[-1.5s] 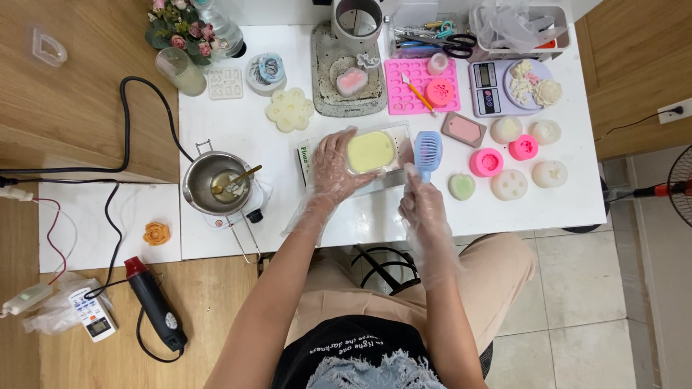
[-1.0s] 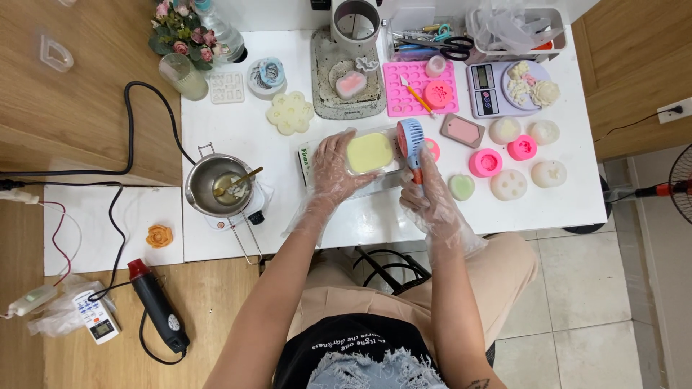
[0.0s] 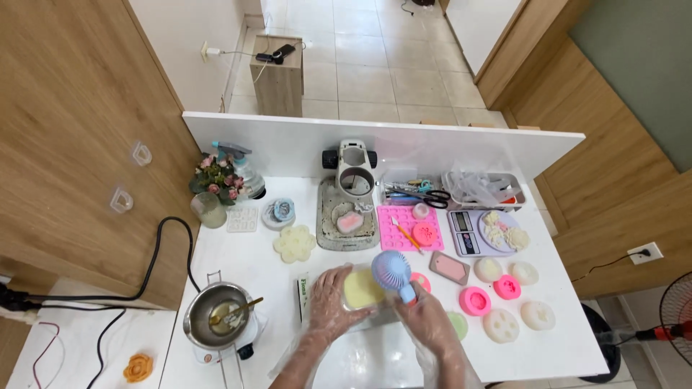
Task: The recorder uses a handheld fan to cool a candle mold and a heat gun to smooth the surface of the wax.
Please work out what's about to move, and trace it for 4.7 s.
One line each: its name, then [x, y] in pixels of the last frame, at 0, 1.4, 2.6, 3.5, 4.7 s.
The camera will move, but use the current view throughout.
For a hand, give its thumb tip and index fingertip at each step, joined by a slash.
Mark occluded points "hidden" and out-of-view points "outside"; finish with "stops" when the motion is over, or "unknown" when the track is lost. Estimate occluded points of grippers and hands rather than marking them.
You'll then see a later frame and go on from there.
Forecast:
blue handheld fan: [393, 273] [389, 288] [379, 282] [394, 276] [411, 285]
right hand: [394, 299]/[401, 290] [384, 309]/[397, 289] [374, 290]/[405, 268] [374, 292]/[406, 266] [389, 304]/[420, 281]

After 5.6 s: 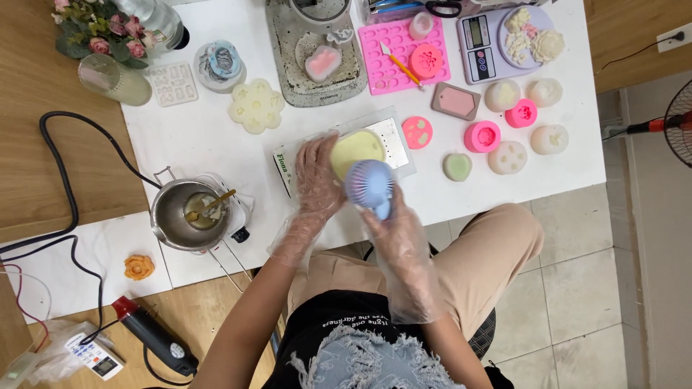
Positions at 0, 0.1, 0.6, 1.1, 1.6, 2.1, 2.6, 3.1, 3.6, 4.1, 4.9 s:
blue handheld fan: [370, 187] [337, 188] [371, 194] [402, 156] [352, 157] [372, 155] [346, 181] [352, 219] [346, 206] [416, 185] [452, 169]
right hand: [359, 206]/[392, 173] [333, 210]/[370, 166] [362, 218]/[395, 177] [382, 182]/[420, 146] [345, 187]/[376, 136] [363, 186]/[396, 137] [346, 210]/[372, 158] [359, 238]/[371, 183] [355, 222]/[372, 172] [405, 202]/[427, 176] [429, 177]/[429, 167]

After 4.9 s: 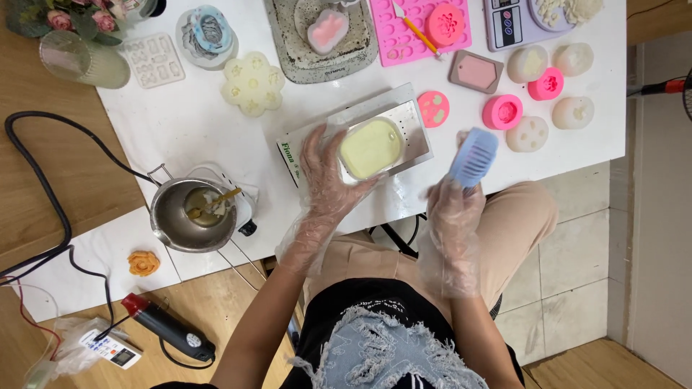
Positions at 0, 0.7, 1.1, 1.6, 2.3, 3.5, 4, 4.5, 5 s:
blue handheld fan: [472, 161] [446, 121] [489, 138] [523, 154] [531, 176] [447, 164] [435, 163] [441, 164] [435, 167]
rectangular mold with yellow wax: [370, 148] [361, 150] [377, 165] [390, 157] [384, 145] [379, 169] [378, 176] [384, 180] [388, 183]
left hand: [380, 176]/[342, 131] [378, 175]/[337, 120] [370, 158]/[367, 134] [389, 161]/[384, 125] [341, 136]/[378, 125] [341, 135]/[388, 106] [349, 143]/[397, 127] [364, 146]/[407, 133] [372, 151]/[410, 141]
right hand: [447, 171]/[446, 157] [441, 144]/[417, 146] [488, 165]/[449, 120] [529, 182]/[479, 130] [545, 208]/[480, 150] [456, 189]/[415, 179] [442, 186]/[412, 189] [450, 182]/[421, 201] [438, 186]/[418, 188]

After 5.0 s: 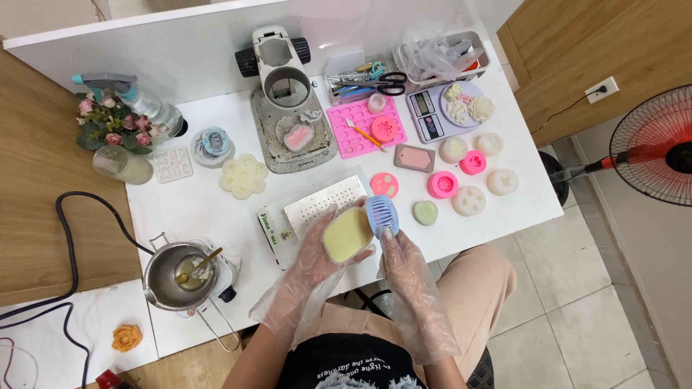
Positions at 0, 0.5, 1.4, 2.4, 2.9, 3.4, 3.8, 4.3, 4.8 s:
blue handheld fan: [382, 218] [380, 223] [366, 198] [355, 189] [349, 180] [339, 196] [354, 182] [366, 180] [360, 181]
rectangular mold with yellow wax: [347, 234] [348, 238] [324, 194] [321, 200] [322, 202] [317, 201] [323, 193] stops
left hand: [330, 209]/[361, 202] [332, 211]/[365, 206] [305, 166]/[344, 165] [299, 172]/[336, 171] [296, 175]/[335, 177] [296, 173]/[335, 177] [297, 168]/[335, 171] stops
right hand: [384, 230]/[375, 239] [381, 233]/[380, 238] [358, 216]/[389, 182] [356, 202]/[355, 193] [352, 195]/[350, 186] [338, 211]/[344, 195] [358, 198]/[359, 193] [380, 188]/[364, 208] [374, 190]/[358, 206]

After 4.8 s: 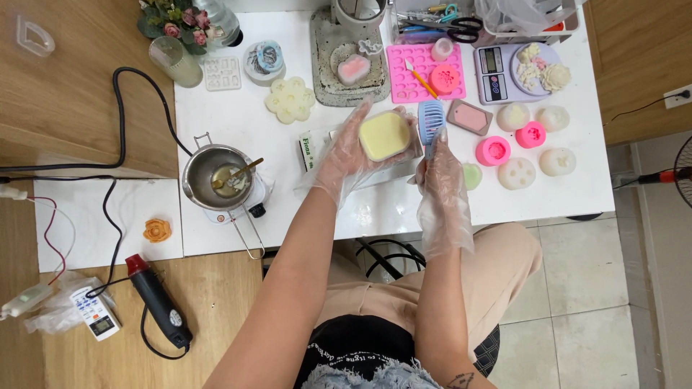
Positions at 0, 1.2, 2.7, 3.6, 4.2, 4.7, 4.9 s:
blue handheld fan: [430, 125] [424, 122] [390, 131] [434, 133] [491, 135] [466, 120] [436, 123]
left hand: [365, 99]/[402, 110] [365, 102]/[400, 113] [358, 100]/[400, 114] [350, 99]/[392, 99] [356, 100]/[398, 106] stops
right hand: [446, 136]/[421, 153] [436, 132]/[419, 146] [421, 142]/[424, 139] [450, 144]/[435, 159] [496, 150]/[459, 152] [475, 133]/[442, 148] [449, 140]/[427, 152]

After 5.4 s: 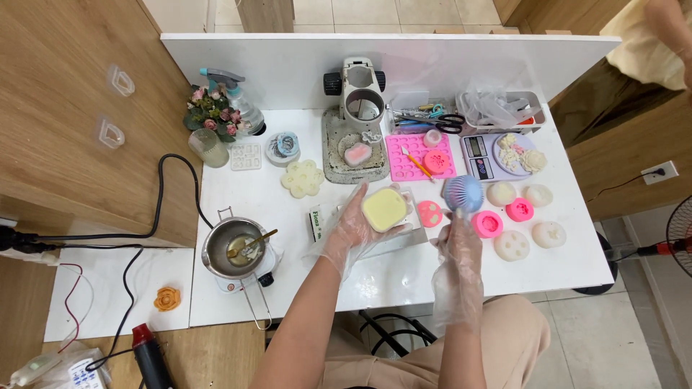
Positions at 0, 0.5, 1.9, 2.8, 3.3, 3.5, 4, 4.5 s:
blue handheld fan: [464, 197] [467, 204] [425, 203] [408, 200] [440, 196] [397, 209] [415, 215] [414, 217]
right hand: [455, 210]/[438, 215] [450, 217]/[436, 226] [427, 221]/[418, 231] [417, 216]/[407, 236] [441, 215]/[428, 230] [417, 223]/[412, 245] [435, 231]/[423, 246] [428, 235]/[422, 249]

